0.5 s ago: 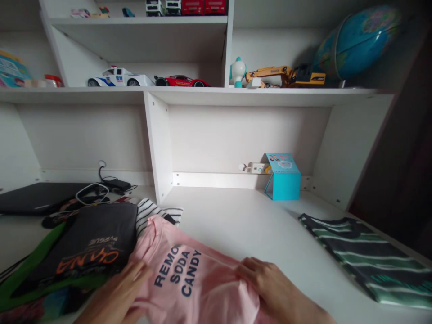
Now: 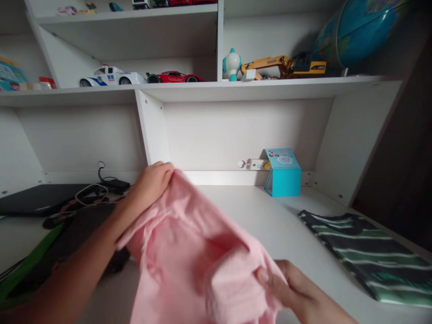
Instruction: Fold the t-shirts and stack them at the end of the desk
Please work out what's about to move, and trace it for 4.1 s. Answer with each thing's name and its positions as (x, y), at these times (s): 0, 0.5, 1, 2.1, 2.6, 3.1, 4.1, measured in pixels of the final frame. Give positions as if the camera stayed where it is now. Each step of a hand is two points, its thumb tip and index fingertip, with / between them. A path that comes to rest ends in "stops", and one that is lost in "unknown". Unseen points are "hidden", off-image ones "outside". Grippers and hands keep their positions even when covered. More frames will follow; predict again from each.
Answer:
pink t-shirt with black lettering: (196, 257) (252, 236) (240, 234) (249, 241) (248, 203) (247, 147) (242, 250)
left hand: (171, 173)/(175, 179) (226, 274)/(232, 266) (196, 241)/(210, 235) (195, 221)/(196, 220) unknown
right hand: (256, 267)/(266, 294) (292, 275)/(277, 255) (246, 259)/(248, 242) (321, 253)/(315, 248) unknown

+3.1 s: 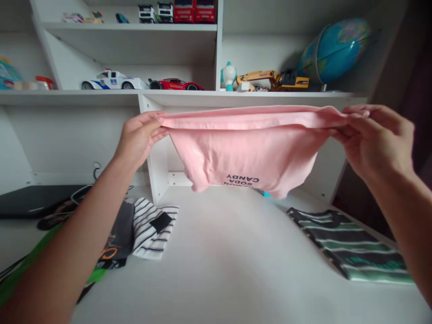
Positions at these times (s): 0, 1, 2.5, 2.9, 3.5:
pink t-shirt with black lettering: (243, 151) (237, 246) (234, 241) (238, 238) (251, 237)
left hand: (165, 127)/(168, 124) (211, 213)/(209, 206) (179, 199)/(177, 199) (186, 186)/(183, 187) unknown
right hand: (336, 125)/(343, 125) (260, 222)/(259, 216) (169, 284)/(169, 274) (185, 266)/(185, 260) (236, 277)/(230, 271)

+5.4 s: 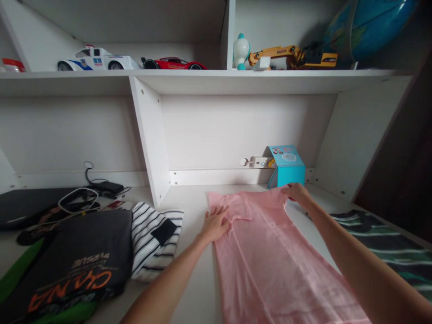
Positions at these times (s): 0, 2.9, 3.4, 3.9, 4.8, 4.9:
pink t-shirt with black lettering: (270, 252) (245, 253) (254, 259) (280, 281) (258, 239) (259, 219)
left hand: (229, 221)/(229, 207) (252, 211)/(247, 199) outside (243, 279)/(246, 283) (225, 206)/(229, 206) (227, 193)/(232, 191)

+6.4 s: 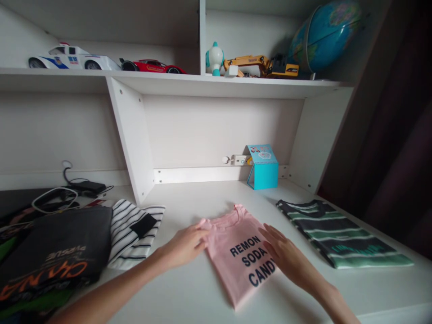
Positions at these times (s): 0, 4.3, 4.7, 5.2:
pink t-shirt with black lettering: (243, 252) (326, 228) stops
white t-shirt with black stripes: (135, 230) (226, 218) (211, 180) (214, 211)
left hand: (208, 244)/(216, 237) (198, 172)/(191, 175) (176, 222)/(181, 220) (189, 237)/(193, 222)
right hand: (266, 248)/(256, 236) (288, 136)/(289, 143) (284, 207)/(279, 205) (255, 238)/(250, 228)

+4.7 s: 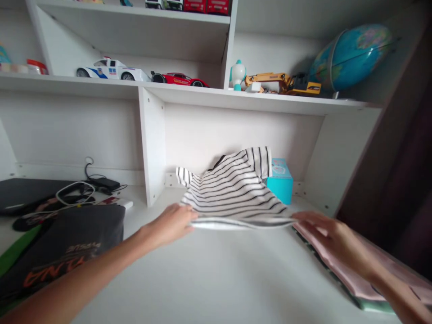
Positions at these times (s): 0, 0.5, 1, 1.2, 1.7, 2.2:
white t-shirt with black stripes: (229, 191) (226, 223) (226, 244) stops
left hand: (190, 229)/(194, 228) (199, 246)/(203, 231) (159, 291)/(177, 286) (193, 239)/(200, 235) (204, 218)/(199, 207) unknown
right hand: (305, 228)/(298, 226) (269, 259)/(262, 246) (309, 291)/(298, 284) (279, 243)/(271, 240) (251, 220)/(252, 211) (251, 221)/(250, 216)

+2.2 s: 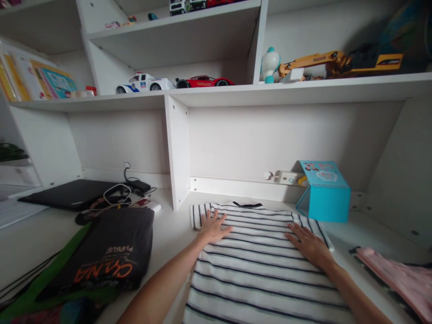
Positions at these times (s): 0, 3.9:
white t-shirt with black stripes: (260, 265) (285, 271)

